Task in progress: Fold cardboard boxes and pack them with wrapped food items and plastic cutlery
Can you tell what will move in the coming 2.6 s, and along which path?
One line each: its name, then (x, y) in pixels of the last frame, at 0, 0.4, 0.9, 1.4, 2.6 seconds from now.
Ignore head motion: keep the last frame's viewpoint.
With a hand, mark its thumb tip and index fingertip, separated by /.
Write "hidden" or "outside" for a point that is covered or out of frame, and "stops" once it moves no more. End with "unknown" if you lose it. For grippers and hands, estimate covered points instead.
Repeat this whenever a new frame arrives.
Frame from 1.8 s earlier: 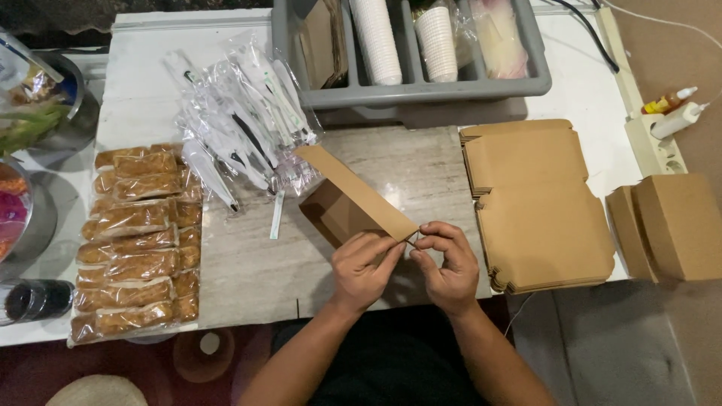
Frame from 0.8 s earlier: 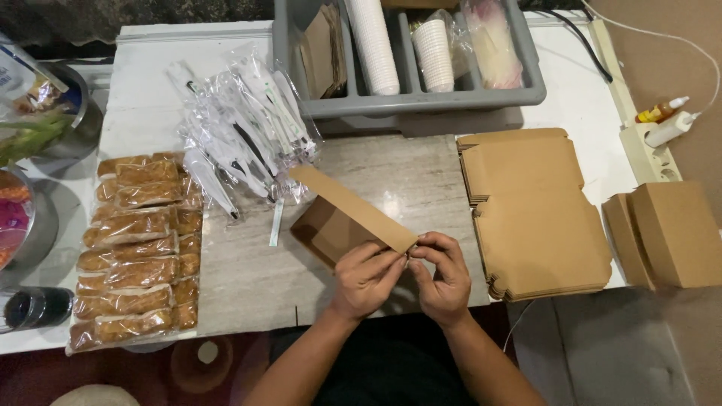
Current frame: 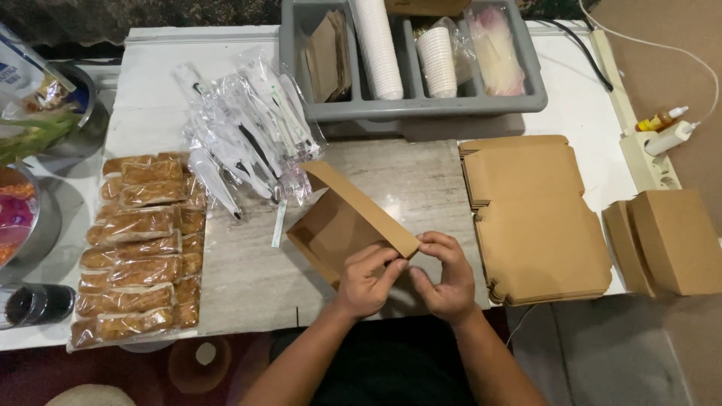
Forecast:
brown cardboard clamshell box: (347, 229) (365, 252) (400, 244) (448, 234) (454, 233)
left hand: (407, 258)/(406, 262) (374, 247)/(367, 247) (335, 234)/(335, 230) (407, 278)/(406, 270) (406, 262)/(399, 253)
right hand: (408, 266)/(421, 247) (418, 256)/(428, 243) (461, 231)/(484, 221) (425, 280)/(433, 252) (409, 262)/(417, 259)

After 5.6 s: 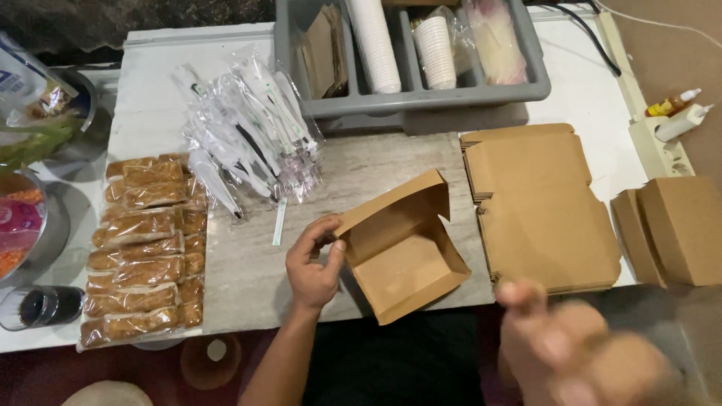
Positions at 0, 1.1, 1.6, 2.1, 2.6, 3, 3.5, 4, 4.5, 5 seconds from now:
brown cardboard clamshell box: (400, 248) (387, 258) (389, 258) (392, 238) (396, 232) (395, 233) (397, 228) (410, 230) (431, 220) (437, 224)
plastic-wrapped pastry: (138, 228) (138, 228) (138, 228) (138, 228) (138, 228) (138, 228) (138, 228) (138, 228) (144, 233) (150, 246)
left hand: (341, 243)/(336, 221) (339, 228)/(329, 210) (324, 218)/(333, 220) (300, 220)/(304, 207) (270, 238)/(256, 228) (257, 198)/(244, 193) (263, 214)/(249, 207) (144, 285)/(128, 278) (154, 255)/(149, 219) (159, 262)/(157, 239)
right hand: (604, 389)/(599, 377) (417, 257)/(443, 213) (424, 253)/(447, 211) (439, 236)/(449, 214) (434, 239)/(447, 220) (439, 243)/(444, 223) (439, 241)/(445, 221) (459, 242)/(460, 228) (483, 232)/(480, 215) (475, 227)/(484, 213)

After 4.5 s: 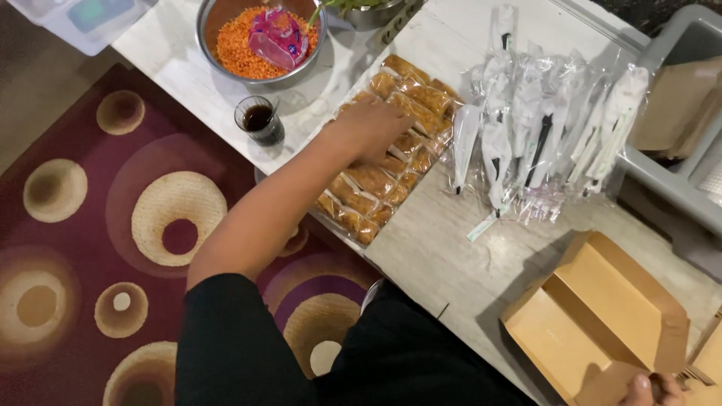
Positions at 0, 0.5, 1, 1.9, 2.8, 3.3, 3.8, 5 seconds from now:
brown cardboard clamshell box: (596, 321) (588, 324) (580, 304) (567, 297) stops
plastic-wrapped pastry: (389, 133) (391, 150) (588, 335) (571, 348) (557, 349) stops
wrapped white plastic cutlery packet: (464, 144) (464, 144) (464, 144) (464, 144) (464, 144) (464, 144) (469, 157) (608, 352)
left hand: (386, 160)/(406, 126) (393, 174)/(403, 152) (590, 357)/(581, 318) (580, 353)/(568, 320) (467, 219)/(468, 207) (459, 176)/(443, 165) (477, 206)/(475, 173) (569, 381)/(615, 362)
right hand: (643, 384)/(653, 366) (624, 363)/(648, 362) (611, 359)/(642, 354) (593, 364)/(625, 344) (614, 370)/(628, 359) (620, 370)/(633, 357) (622, 370)/(635, 360) (620, 356)/(622, 328)

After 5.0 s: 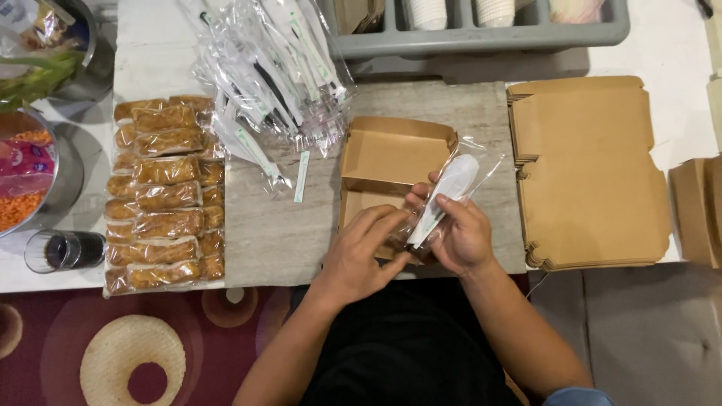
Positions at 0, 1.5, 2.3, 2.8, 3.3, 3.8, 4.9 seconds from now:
plastic-wrapped pastry: (413, 231) (413, 231) (413, 231) (413, 231) (413, 231) (413, 231) (441, 205)
wrapped white plastic cutlery packet: (446, 197) (461, 192) (410, 183) (411, 214) (405, 216) (401, 214) (417, 203)
left hand: (406, 253)/(408, 215) (399, 244)/(397, 243) (377, 221)/(376, 211) (372, 231)/(373, 218) (363, 244)/(370, 209) (362, 247)/(363, 218) (333, 178)/(319, 152)
right hand: (442, 197)/(433, 173) (477, 181)/(469, 148) (468, 194)/(468, 154) (443, 207)/(459, 172) (440, 201)/(452, 180) (432, 220)/(429, 206) (459, 232)/(489, 184)

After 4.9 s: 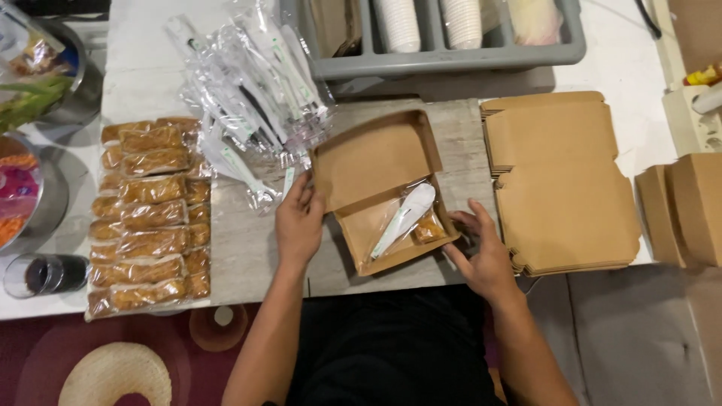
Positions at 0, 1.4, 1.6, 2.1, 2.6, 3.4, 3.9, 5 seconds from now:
brown cardboard clamshell box: (384, 192) (404, 183) (405, 183) (406, 190) (410, 196) (408, 199) (404, 198) (499, 238)
left hand: (322, 196)/(308, 171) (388, 235)/(398, 211) (387, 235)/(398, 212) (390, 235)/(399, 221) (340, 221)/(333, 203) (368, 221)/(349, 200) (364, 223)/(339, 198) (349, 222)/(362, 212)
right hand: (445, 246)/(471, 199) (417, 240)/(421, 239) (419, 238)/(421, 239) (429, 235)/(443, 213) (469, 220)/(486, 203) (450, 224)/(458, 207) (448, 223)/(458, 201) (543, 280)/(551, 269)

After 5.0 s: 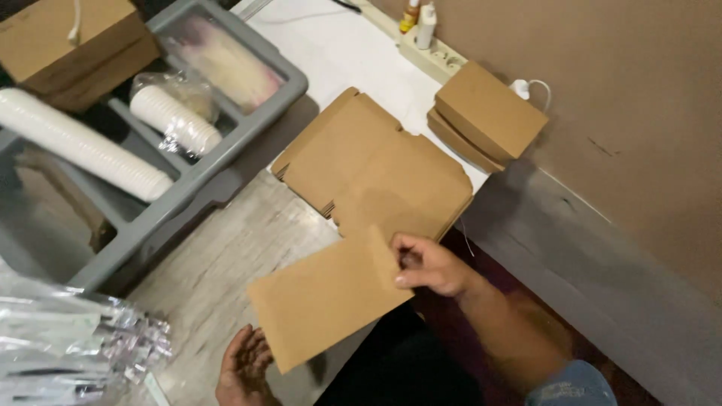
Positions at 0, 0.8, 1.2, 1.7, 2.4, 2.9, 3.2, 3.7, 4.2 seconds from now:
brown cardboard clamshell box: (331, 297) (510, 89) (371, 187) stops
small cream plastic device: hidden hidden hidden hidden hidden outside outside (208, 395) (239, 379)
right hand: (400, 281)/(400, 265) (538, 146)/(542, 145) (447, 216)/(450, 221) (232, 332)/(215, 323) (230, 295)/(222, 290) (213, 303)/(203, 298) (177, 360)/(147, 307) outside/(192, 339) (260, 395)/(211, 348)

